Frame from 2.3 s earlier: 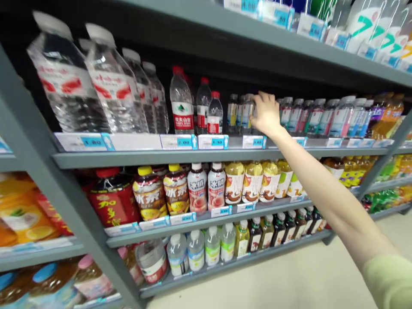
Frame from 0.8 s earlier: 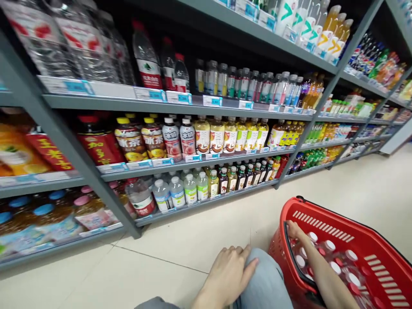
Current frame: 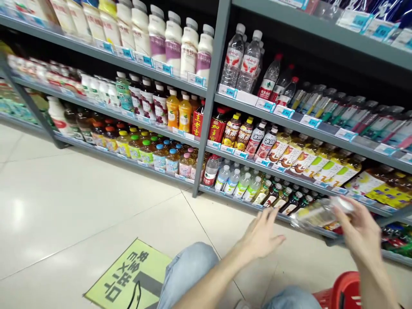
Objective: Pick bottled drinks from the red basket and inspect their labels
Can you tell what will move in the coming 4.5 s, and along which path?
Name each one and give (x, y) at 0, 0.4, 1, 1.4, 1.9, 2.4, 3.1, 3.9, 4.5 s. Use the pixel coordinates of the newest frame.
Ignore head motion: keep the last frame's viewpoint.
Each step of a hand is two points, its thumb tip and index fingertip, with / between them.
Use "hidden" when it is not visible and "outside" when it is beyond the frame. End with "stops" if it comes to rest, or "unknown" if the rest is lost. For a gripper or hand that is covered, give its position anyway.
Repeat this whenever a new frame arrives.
clear bottle with yellow and blue label and white cap: hidden (269, 197) (278, 205) (274, 206) (276, 204) stops
left hand: (287, 241)/(281, 208) (262, 215)/(253, 197) (284, 234)/(272, 219) (287, 235)/(276, 224) (281, 232)/(273, 218) stops

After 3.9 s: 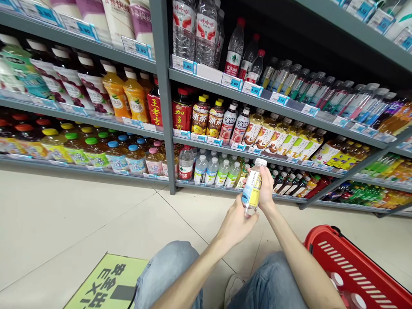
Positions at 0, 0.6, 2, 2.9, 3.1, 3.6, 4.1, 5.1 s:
clear bottle with yellow and blue label and white cap: (253, 187) (253, 187) (253, 187) (254, 193) (258, 193) (257, 198) (257, 195) (259, 192)
left hand: (256, 213)/(250, 202) (256, 213)/(251, 200) (258, 213)/(249, 206) (263, 213)/(251, 205) (268, 213)/(262, 205) (269, 218)/(260, 211) (265, 217)/(257, 209) (261, 217)/(255, 206)
right hand: (260, 167)/(256, 170) (261, 166)/(256, 170) (262, 166)/(256, 170) (257, 167)/(252, 166) (266, 164)/(259, 165) (259, 168)/(249, 166) (266, 166)/(256, 166) (273, 167)/(263, 165)

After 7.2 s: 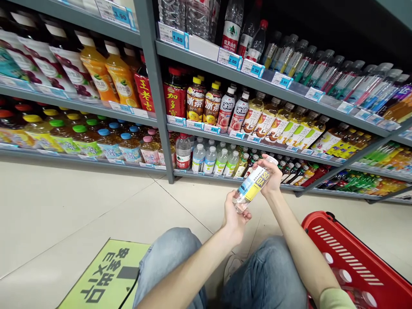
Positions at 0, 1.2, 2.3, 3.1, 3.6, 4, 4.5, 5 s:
left hand: (237, 192)/(240, 197) (242, 185)/(246, 191) (251, 205)/(238, 194) (248, 192)/(242, 191) (238, 196)/(252, 206) (247, 201)/(264, 215) (247, 195)/(265, 210) (250, 195)/(256, 198)
right hand: (265, 161)/(264, 156) (271, 161)/(270, 155) (259, 161)/(262, 159) (273, 158)/(265, 156) (261, 162)/(257, 154) (271, 164)/(261, 153) stops

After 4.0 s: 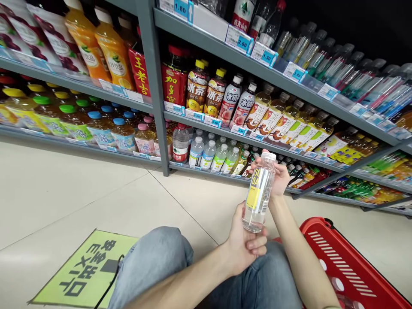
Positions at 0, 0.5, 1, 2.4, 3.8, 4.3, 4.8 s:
clear bottle with yellow and blue label and white cap: (259, 192) (262, 190) (263, 187) (260, 188) (259, 184) (255, 184) (260, 187)
left hand: (245, 203)/(263, 221) (246, 197)/(265, 216) (249, 196)/(255, 200) (246, 196)/(251, 199) (252, 197)/(249, 197) (253, 209)/(240, 187) (241, 191)/(240, 188)
right hand: (276, 164)/(266, 152) (279, 163)/(268, 151) (278, 162)/(268, 151) (274, 164)/(270, 153) (275, 162)/(266, 151) (267, 158)/(265, 156) (280, 158)/(278, 153)

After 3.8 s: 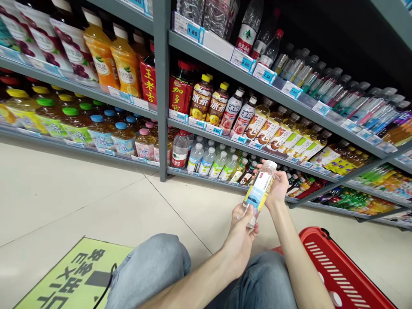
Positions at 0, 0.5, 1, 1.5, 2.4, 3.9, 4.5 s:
clear bottle with yellow and blue label and white cap: (259, 192) (255, 192) (260, 194) (259, 196) (257, 204) (256, 204) (257, 199)
left hand: (252, 205)/(249, 205) (254, 217)/(240, 195) (242, 199)/(240, 195) (249, 204)/(245, 201) (264, 247)/(258, 229) (263, 245)/(257, 228) (259, 231)/(245, 213)
right hand: (274, 171)/(266, 160) (267, 167)/(265, 165) (279, 167)/(277, 163) (270, 169)/(267, 161) (264, 174)/(251, 172) (267, 170)/(253, 171) (273, 168)/(262, 168)

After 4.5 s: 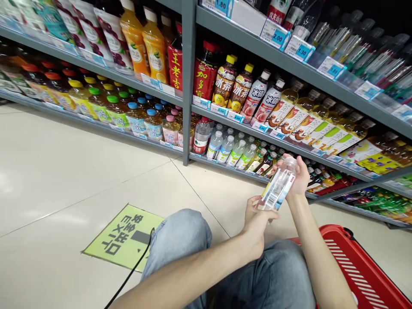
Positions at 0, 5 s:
left hand: (279, 217)/(263, 198) (249, 220)/(251, 211)
right hand: (299, 157)/(285, 156) (324, 114)/(313, 110)

